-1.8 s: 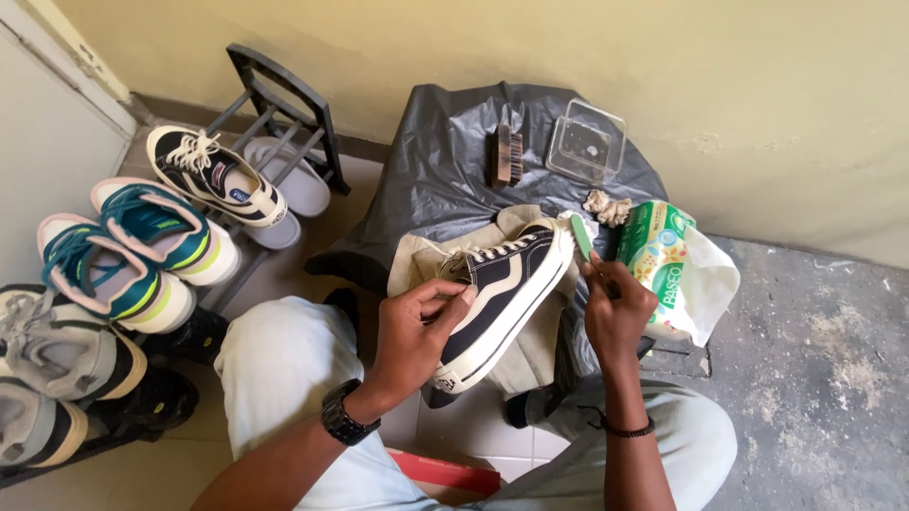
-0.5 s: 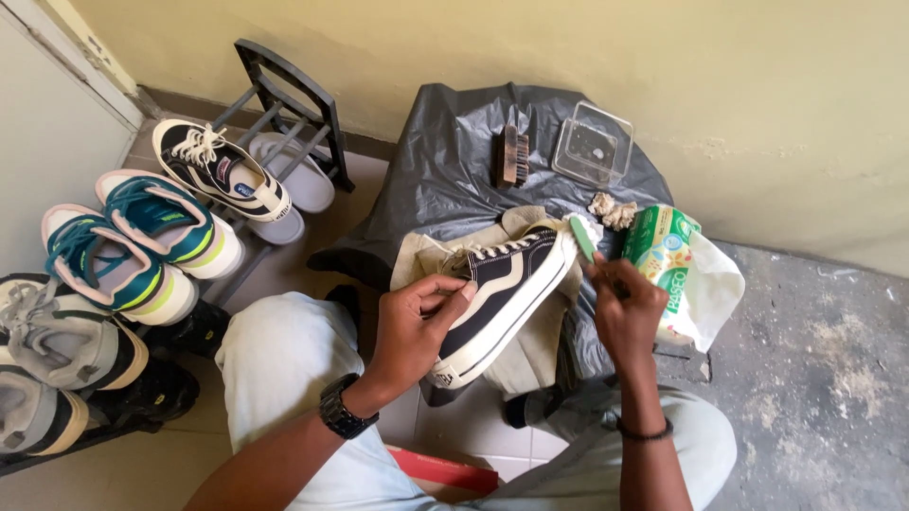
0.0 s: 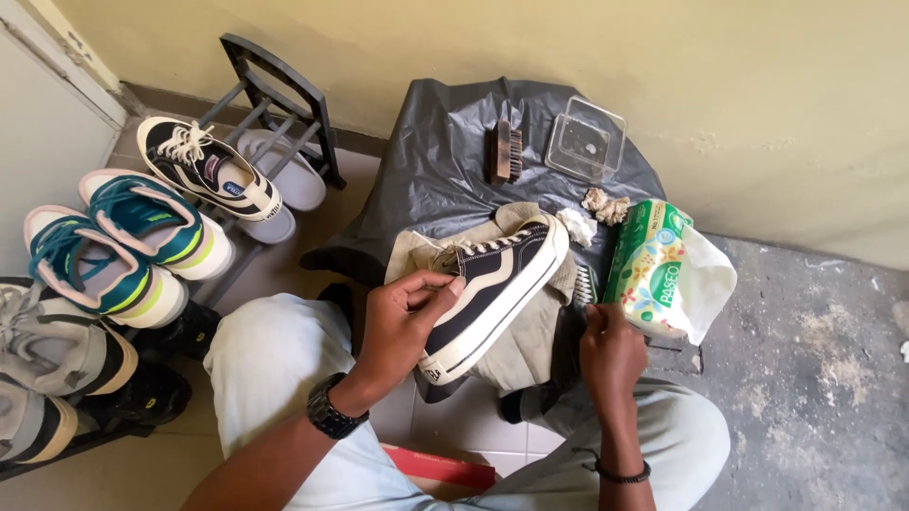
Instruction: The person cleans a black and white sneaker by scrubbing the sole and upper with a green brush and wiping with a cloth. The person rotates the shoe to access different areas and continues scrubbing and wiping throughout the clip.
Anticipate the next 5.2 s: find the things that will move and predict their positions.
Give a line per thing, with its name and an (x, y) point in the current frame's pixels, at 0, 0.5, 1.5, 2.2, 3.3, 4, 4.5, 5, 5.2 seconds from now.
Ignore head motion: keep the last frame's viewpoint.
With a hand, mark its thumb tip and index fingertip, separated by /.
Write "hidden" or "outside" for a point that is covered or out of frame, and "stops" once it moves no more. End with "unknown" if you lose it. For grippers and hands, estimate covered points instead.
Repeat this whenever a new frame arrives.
black and white sneaker: (493, 292) (473, 260) (474, 267) (475, 265) (476, 257) (468, 249) (469, 256) (456, 271) (460, 265)
green brush: (585, 298) (585, 322) stops
beige cloth: (518, 329) (518, 329) (532, 330) (553, 243) (508, 309) (476, 352) (496, 335) (521, 335) (517, 333)
left hand: (454, 288)/(461, 287) (426, 275)/(432, 273) (450, 283)/(453, 279) (457, 289)/(460, 281) (456, 282)/(458, 285) (448, 273)/(452, 275) (445, 274)/(450, 273) (427, 277)/(433, 268) (426, 281)/(430, 271)
right hand: (593, 310)/(594, 317) (539, 345)/(562, 366) (528, 375)/(535, 354) (547, 259)/(536, 254) (497, 370)/(489, 372) (451, 401)/(454, 392) (493, 347)/(490, 333) (594, 304)/(592, 285) (566, 291)/(577, 309)

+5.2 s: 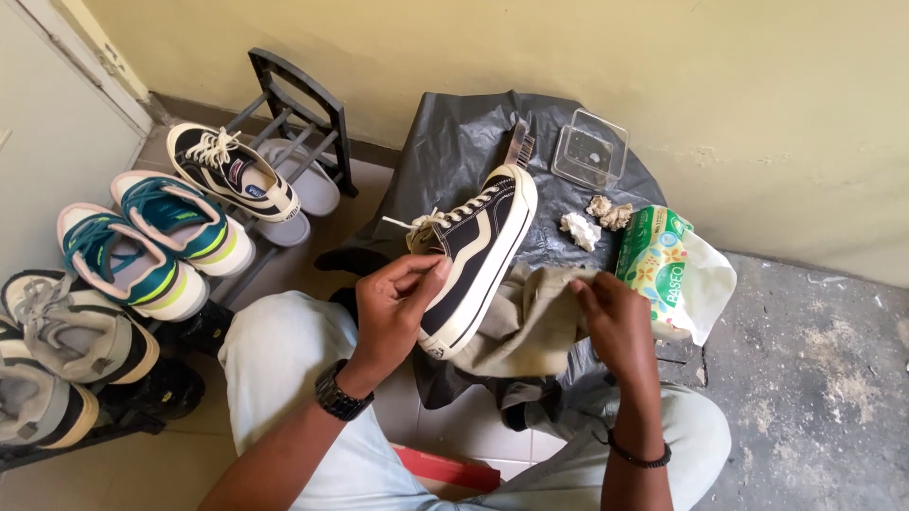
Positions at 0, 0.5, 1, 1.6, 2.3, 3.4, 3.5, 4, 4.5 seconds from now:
black and white sneaker: (476, 255) (487, 253) (499, 261) (523, 271) (531, 276) (584, 345) (570, 337) (530, 333) (512, 335)
beige cloth: (528, 321) (562, 337) stops
left hand: (445, 270)/(448, 262) (440, 277)/(443, 267) (447, 271)/(454, 260) (476, 286)/(481, 272) (489, 303)/(499, 283) (692, 335)/(669, 238) (700, 340)/(684, 239) (609, 290)/(613, 187) (546, 277)/(554, 219)
right hand: (573, 288)/(584, 305) (539, 313)/(517, 295) (508, 302)/(567, 293) (542, 264)/(601, 253) (538, 266)/(623, 244) (492, 346)/(515, 311) (493, 350)/(505, 325) (550, 339)/(506, 335) (547, 350)/(502, 363)

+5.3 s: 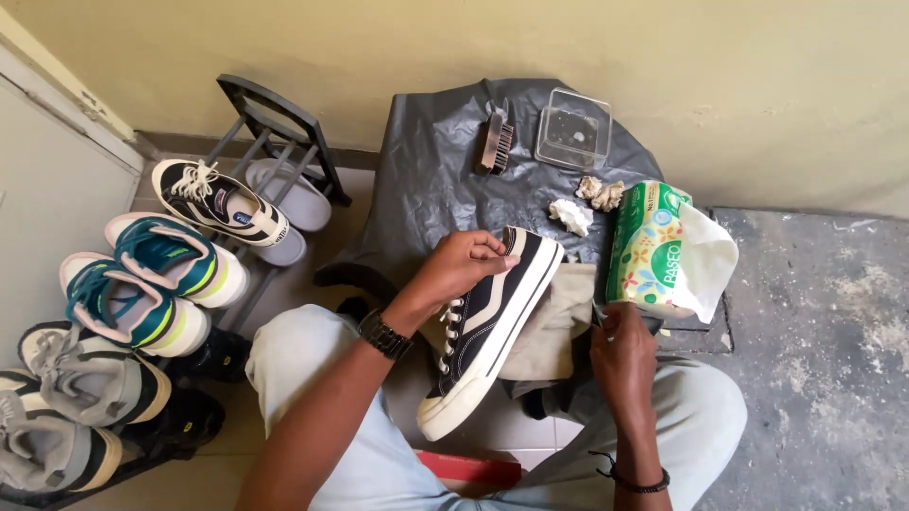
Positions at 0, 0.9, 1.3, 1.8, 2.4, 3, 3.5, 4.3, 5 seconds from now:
green brush: (599, 312) (607, 113) (575, 132) (615, 242) (568, 294) (581, 264) (518, 347) (496, 396) (520, 333)
left hand: (517, 262)/(508, 259) (521, 262)/(514, 257) (521, 262)/(514, 261) (523, 261)/(509, 276) (527, 255)/(484, 276) (517, 246)/(491, 277) (509, 241)/(480, 269) stops
right hand: (600, 332)/(609, 312) (642, 124)/(633, 119) (598, 141)/(583, 138) (632, 286)/(625, 262) (590, 316)/(589, 292) (606, 283)/(593, 265) (551, 368)/(535, 348) (537, 412)/(512, 393) (552, 350)/(536, 334)

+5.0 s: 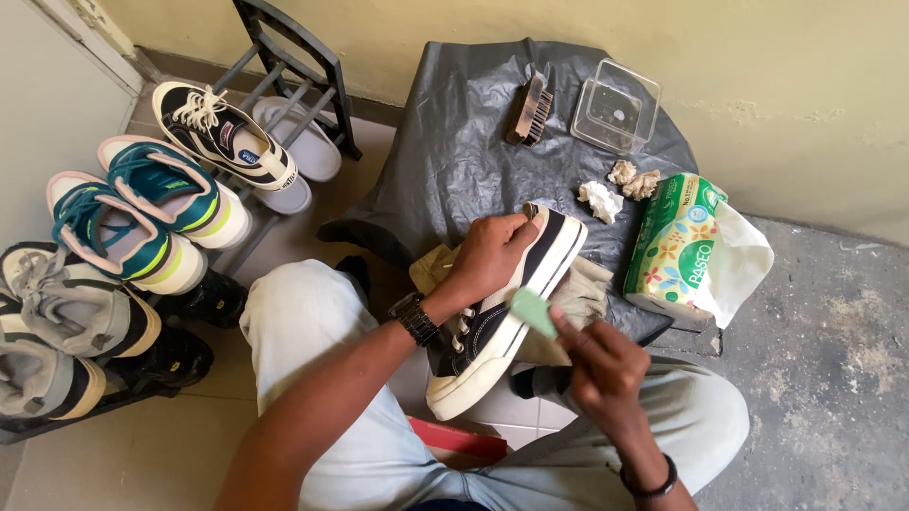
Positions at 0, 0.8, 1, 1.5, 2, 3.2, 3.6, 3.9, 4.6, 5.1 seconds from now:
green brush: (540, 317) (595, 224) (594, 245) (590, 242) (538, 333) (502, 373) (584, 238) (590, 230) (511, 379) (575, 274)
right hand: (570, 338)/(557, 319) (609, 246)/(608, 225) (595, 250)/(591, 233) (608, 267)/(602, 246) (564, 361)/(559, 341) (555, 387)/(522, 369) (604, 259)/(598, 241) (609, 257)/(602, 238) (543, 401)/(532, 379) (602, 298)/(589, 277)

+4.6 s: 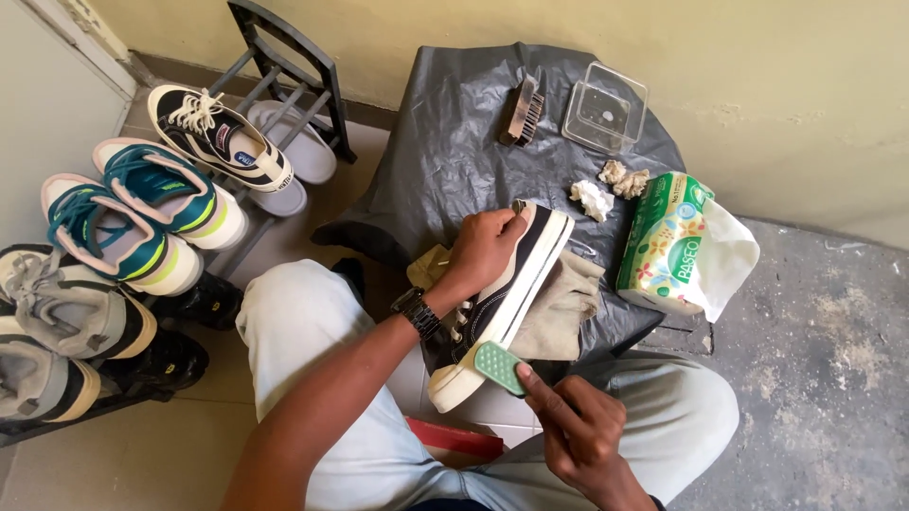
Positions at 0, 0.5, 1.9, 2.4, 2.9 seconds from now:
black and white sneaker: (501, 301) (499, 305) (477, 277) (474, 280) (484, 267)
green brush: (507, 370) (568, 269) (602, 262) stops
left hand: (527, 212)/(494, 240) (529, 212)/(505, 247) (510, 190)/(470, 218) (512, 195)/(472, 221) (526, 192)/(483, 215)
right hand: (538, 391)/(527, 369) (595, 291)/(582, 271) (566, 335)/(573, 344) (609, 306)/(610, 305) (565, 365)/(586, 365)

